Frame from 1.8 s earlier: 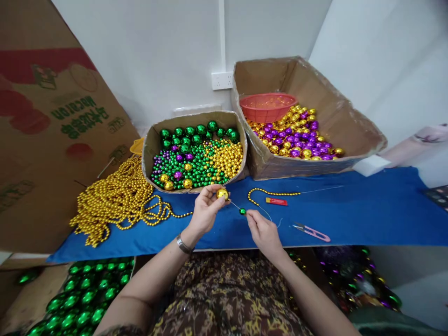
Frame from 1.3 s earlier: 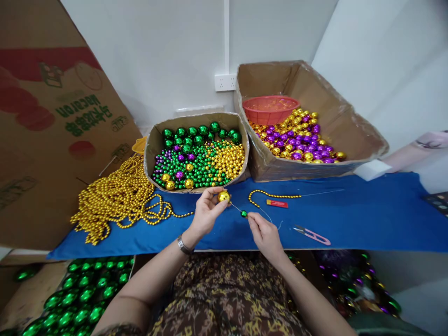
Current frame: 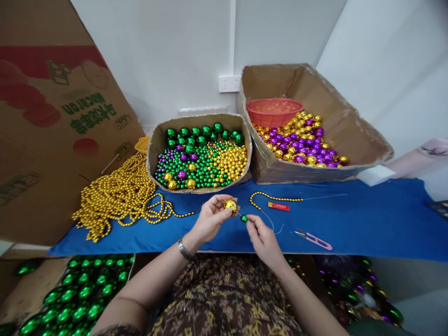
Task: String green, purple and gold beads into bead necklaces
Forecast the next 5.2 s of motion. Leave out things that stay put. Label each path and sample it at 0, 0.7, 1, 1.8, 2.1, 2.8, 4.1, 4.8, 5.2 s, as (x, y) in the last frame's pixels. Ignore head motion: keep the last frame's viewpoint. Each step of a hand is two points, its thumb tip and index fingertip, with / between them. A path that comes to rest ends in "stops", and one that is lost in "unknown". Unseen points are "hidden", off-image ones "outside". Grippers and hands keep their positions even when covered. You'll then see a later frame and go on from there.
long beading needle: (239, 215) (241, 196) (242, 196) (237, 194) (232, 194) (222, 189) (228, 190) (238, 191) (228, 193)
large gold bead: (230, 206) (245, 205) (245, 206) (241, 202) (235, 202) (225, 195) (236, 206) (237, 214) (237, 214)
small green bead: (244, 218) (251, 214) (252, 213) (245, 207) (240, 205) (232, 201) hidden hidden hidden
small purple bead: hidden hidden hidden hidden hidden (208, 176) (234, 200) (231, 217) (231, 217)
large green bead: hidden hidden hidden hidden hidden (191, 144) (191, 144) (197, 146) (202, 174)
left hand: (232, 210)/(230, 199) (207, 186)/(212, 184) (194, 174)/(199, 172) (167, 157)/(168, 157) (174, 156)/(174, 154) (207, 171)/(211, 171) (216, 177)/(220, 178) (199, 143)/(197, 141) (198, 168)/(207, 166)
right hand: (248, 223)/(243, 220) (255, 219)/(249, 219) (255, 217)/(250, 220) (247, 211)/(244, 213) (243, 208)/(239, 210) (237, 205)/(233, 205) (241, 206)/(235, 203) stops

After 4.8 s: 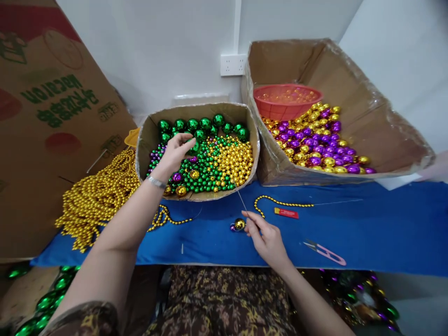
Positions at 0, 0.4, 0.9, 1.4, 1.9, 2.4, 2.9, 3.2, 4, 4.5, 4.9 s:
long beading needle: (242, 201) (231, 204) (233, 208) (232, 213) (233, 217) (232, 220) (231, 221) (226, 216) (231, 210) (228, 212) (231, 204)
large green bead: (194, 146) (199, 185) (204, 191) (217, 205) (217, 211) (215, 214) (215, 215) (229, 220) (237, 219) (234, 219) (237, 213)
left hand: (196, 141)/(193, 139) (195, 177)/(206, 171) (207, 190)/(208, 178) (221, 210)/(221, 190) (222, 218)/(218, 196) (222, 223)/(220, 199) (223, 227)/(220, 200) (217, 220)/(220, 194) (225, 176)/(228, 172) (208, 183)/(213, 184) (213, 179)/(217, 178)
right hand: (249, 222)/(241, 212) (247, 224)/(239, 215) (249, 225)/(241, 216) (247, 226)/(239, 221) (246, 230)/(238, 225) (246, 231)/(238, 228) (245, 232)/(237, 229) (246, 231)/(238, 230) (250, 230)/(243, 226) stops

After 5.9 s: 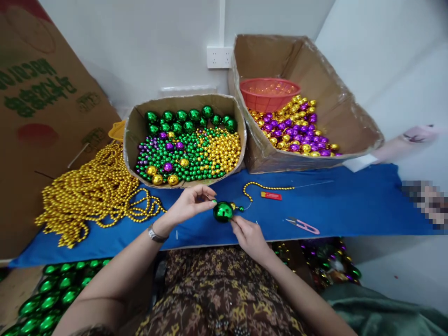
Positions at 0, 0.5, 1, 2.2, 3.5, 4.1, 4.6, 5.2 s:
long beading needle: (218, 206) (222, 199) (209, 196) (343, 143) (274, 169) (305, 162) (350, 151) (227, 193)
large gold bead: (232, 206) (232, 206) hidden (222, 185) (216, 189) stops
large green bead: (223, 212) (229, 216) (212, 197) stops
large purple bead: (168, 168) (168, 168) (168, 168) (168, 168) (168, 168) (168, 168) (168, 168) (188, 165)
left hand: (216, 204)/(216, 196) (220, 200)/(222, 198) (228, 211)/(229, 197) (217, 197)/(223, 190) (201, 217)/(202, 219) (234, 203)/(237, 204) (215, 196)/(218, 190) (184, 161)/(188, 156)
right hand: (233, 222)/(228, 221) (238, 213)/(233, 206) (234, 206)/(227, 202) (330, 183)/(322, 183) (268, 188)/(263, 190) (313, 192)/(306, 195) (328, 198)/(318, 197) (243, 210)/(237, 207)

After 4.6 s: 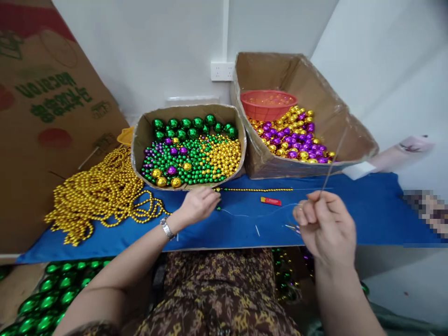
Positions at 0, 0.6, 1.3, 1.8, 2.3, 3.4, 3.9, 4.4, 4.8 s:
long beading needle: (335, 157) (226, 195) (220, 199) (224, 204) (231, 193) (224, 197) (223, 193) (222, 194) (221, 197)
large purple bead: (171, 171) (191, 168) (198, 178) (209, 190) (237, 202) (230, 203) stops
small green bead: hidden hidden hidden hidden hidden (208, 180) (224, 194) (222, 194) (220, 197)
large gold bead: (187, 167) (187, 167) (187, 167) (187, 167) (187, 167) (187, 167) (192, 168) (198, 179) (203, 185)
left hand: (215, 199)/(218, 193) (187, 164)/(191, 160) (192, 173)/(200, 175) (205, 189)/(209, 183) (202, 176)/(204, 172) (208, 179)/(209, 178) (196, 171)/(195, 165) (196, 174)/(201, 172) (204, 183)/(208, 177)
right hand: (317, 199)/(309, 199) (241, 211)/(235, 209) (237, 216)/(231, 214) (237, 215)/(232, 215) (246, 212)/(242, 212) (240, 213)/(235, 212) stops

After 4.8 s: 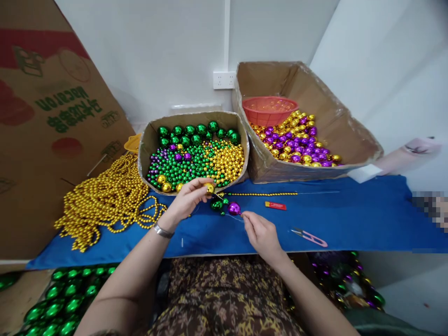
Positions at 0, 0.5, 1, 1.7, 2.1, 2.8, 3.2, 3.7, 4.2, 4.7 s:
long beading needle: (226, 202) (230, 206) (231, 209) (229, 210) (230, 212) (229, 212) (229, 212) (229, 213) (228, 213) (228, 205)
large purple bead: (234, 209) (234, 211) (236, 214) (234, 214) (236, 217) (235, 218) (235, 219) (234, 219) (235, 219) (240, 213)
small green bead: (225, 202) (226, 205) (228, 207) (227, 207) (229, 211) (229, 211) (229, 212) (227, 212) (228, 212) (230, 207)
large gold bead: (209, 189) (216, 195) (217, 198) (216, 198) (216, 199) (214, 199) (214, 200) (213, 200) (213, 200) (203, 191)
left hand: (209, 187)/(213, 182) (218, 198)/(218, 188) (219, 203)/(221, 189) (217, 204)/(219, 189) (219, 203)/(217, 190) (217, 203)/(215, 192) (217, 204)/(216, 192) (217, 202)/(215, 193) (215, 201)/(214, 192) (206, 199)/(205, 183)
right hand: (245, 218)/(240, 216) (245, 219)/(240, 220) (244, 220)/(241, 222) (241, 220)/(238, 224) (244, 221)/(240, 221) (244, 223)/(239, 224) (243, 224)/(239, 225) (243, 224)/(238, 226) (243, 225)/(237, 225) (250, 218)/(244, 217)

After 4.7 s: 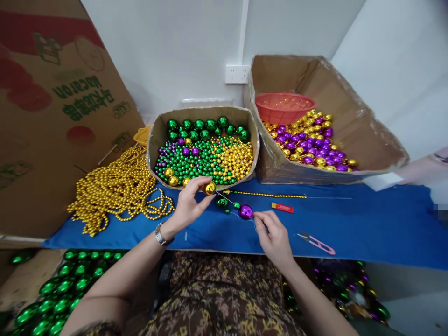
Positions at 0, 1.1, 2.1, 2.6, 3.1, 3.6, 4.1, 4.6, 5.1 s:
large gold bead: (210, 188) hidden (209, 187) (210, 187) (219, 196) (220, 199) (220, 200) (220, 200) (206, 175)
left hand: (213, 195)/(212, 179) (215, 209)/(229, 200) (206, 184)/(210, 179) (207, 187)/(210, 179) (218, 199)/(217, 186) (220, 204)/(220, 190) (219, 204)/(220, 191) (221, 204)/(221, 191) (211, 180)/(208, 168)

